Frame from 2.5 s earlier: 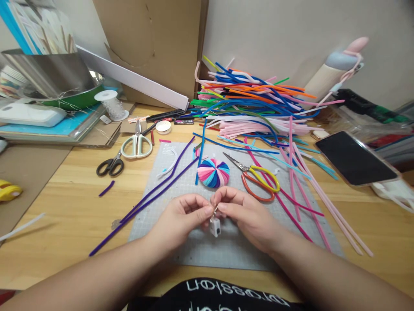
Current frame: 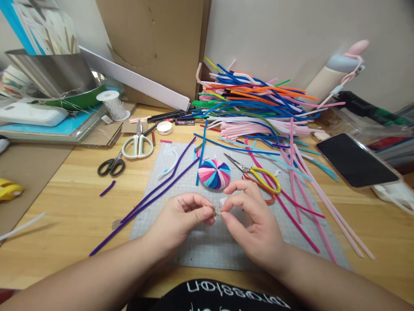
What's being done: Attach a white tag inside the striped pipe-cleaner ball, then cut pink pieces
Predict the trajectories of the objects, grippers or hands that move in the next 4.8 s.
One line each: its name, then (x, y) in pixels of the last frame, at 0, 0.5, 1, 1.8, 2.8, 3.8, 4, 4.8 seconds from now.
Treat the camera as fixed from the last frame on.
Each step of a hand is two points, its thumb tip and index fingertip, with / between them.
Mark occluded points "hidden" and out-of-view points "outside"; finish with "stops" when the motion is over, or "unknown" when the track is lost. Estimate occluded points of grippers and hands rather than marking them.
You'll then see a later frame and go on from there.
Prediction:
left hand: (216, 209)/(212, 209) (215, 207)/(210, 211) (216, 210)/(213, 211) (214, 205)/(211, 207) (214, 208)/(212, 209) (212, 204)/(212, 207) (209, 203)/(210, 206) (214, 206)/(213, 208)
right hand: (225, 213)/(224, 213) (224, 213)/(221, 213) (224, 207)/(222, 210) (225, 212)/(224, 211) (223, 211)/(218, 206) (226, 213)/(219, 207) (221, 204)/(214, 192) (222, 209)/(217, 210)

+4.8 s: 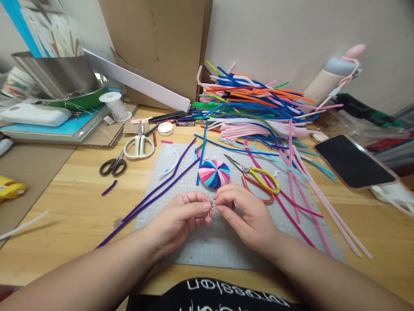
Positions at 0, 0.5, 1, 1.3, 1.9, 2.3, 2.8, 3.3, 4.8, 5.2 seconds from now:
left hand: (214, 205)/(213, 207) (217, 209)/(214, 208) (215, 206)/(213, 209) (217, 210)/(213, 212) (217, 213)/(212, 214) (217, 216)/(214, 218) (217, 217)/(213, 218) (213, 201)/(213, 211) (204, 195)/(206, 195) (207, 198)/(203, 194)
right hand: (221, 208)/(217, 209) (222, 206)/(221, 214) (222, 204)/(220, 209) (223, 206)/(220, 207) (219, 206)/(218, 210) (218, 205)/(218, 211) (217, 206)/(219, 211) (219, 200)/(218, 199) (219, 205)/(220, 191) (215, 206)/(218, 194)

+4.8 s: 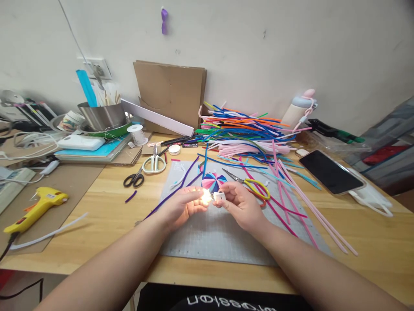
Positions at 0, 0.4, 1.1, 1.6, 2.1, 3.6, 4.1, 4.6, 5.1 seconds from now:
left hand: (207, 192)/(208, 194) (209, 195)/(207, 194) (209, 195)/(207, 196) (208, 192)/(210, 196) (208, 196)/(205, 200) (199, 185)/(206, 193) (208, 195)/(209, 189) stops
right hand: (218, 201)/(219, 192) (215, 203)/(218, 195) (214, 203)/(217, 195) (215, 199)/(217, 194) (213, 204)/(215, 197) (217, 200)/(217, 193) (221, 189)/(221, 199) (219, 190)/(219, 198) (215, 199)/(216, 192)

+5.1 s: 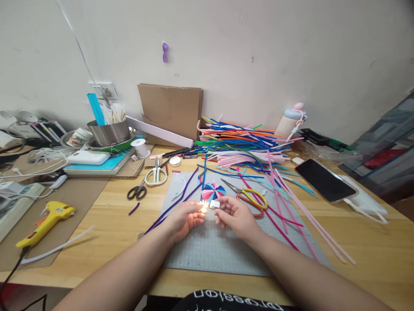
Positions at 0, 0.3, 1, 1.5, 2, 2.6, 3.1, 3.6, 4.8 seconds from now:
small white LED battery module with coiled light wire: (213, 205) (216, 203) (216, 211) (226, 211) (224, 213) (222, 210) (221, 210) (225, 214) (222, 218)
left hand: (206, 206)/(206, 206) (203, 201)/(207, 205) (214, 206)/(211, 209) (218, 213)/(222, 213) (215, 207)/(214, 203) (215, 210)/(211, 211) (216, 211)/(213, 212) (218, 214)/(216, 214) (222, 217)/(222, 216)
right hand: (214, 210)/(215, 203) (217, 208)/(217, 202) (218, 205)/(218, 208) (227, 214)/(225, 210) (226, 218)/(225, 214) (224, 212)/(223, 205) (225, 210)/(219, 205) (226, 219)/(224, 214) (225, 220)/(226, 223)

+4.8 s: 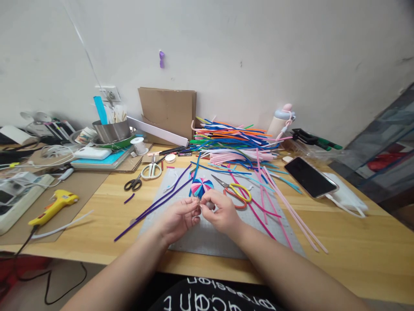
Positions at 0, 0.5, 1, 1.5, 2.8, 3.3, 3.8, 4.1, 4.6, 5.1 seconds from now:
small white LED battery module with coiled light wire: (200, 204) (199, 202) (198, 198) (197, 197) (196, 195) (197, 196) (195, 199) (196, 194) stops
left hand: (199, 203)/(201, 203) (198, 200)/(199, 200) (189, 196)/(190, 197) (186, 196)/(188, 196) (192, 193)/(190, 194) (191, 190)/(193, 191) (193, 194)/(192, 195) (188, 185)/(194, 188) (186, 187)/(192, 189) (192, 191)/(194, 191)
right hand: (203, 206)/(203, 209) (202, 201)/(202, 202) (198, 204)/(196, 193) (198, 203)/(194, 194) (199, 200)/(196, 191) (198, 202)/(195, 193) (197, 204)/(193, 194) (199, 199)/(195, 190) stops

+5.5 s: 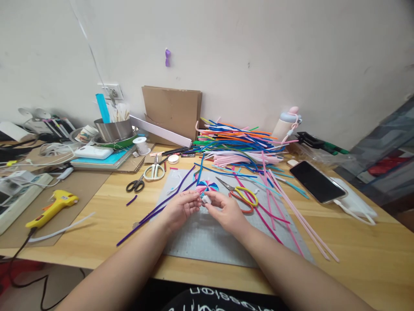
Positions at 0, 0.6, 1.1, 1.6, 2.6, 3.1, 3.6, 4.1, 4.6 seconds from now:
small white LED battery module with coiled light wire: (205, 200) (206, 207) (209, 207) (208, 209) (207, 208) (207, 205) (201, 216) stops
left hand: (200, 195)/(200, 196) (203, 202)/(202, 205) (206, 202)/(206, 203) (204, 205)/(204, 206) (208, 203)/(206, 206) (208, 203)/(206, 205) (207, 206)/(206, 211) stops
right hand: (206, 205)/(202, 193) (209, 202)/(207, 204) (213, 200)/(211, 204) stops

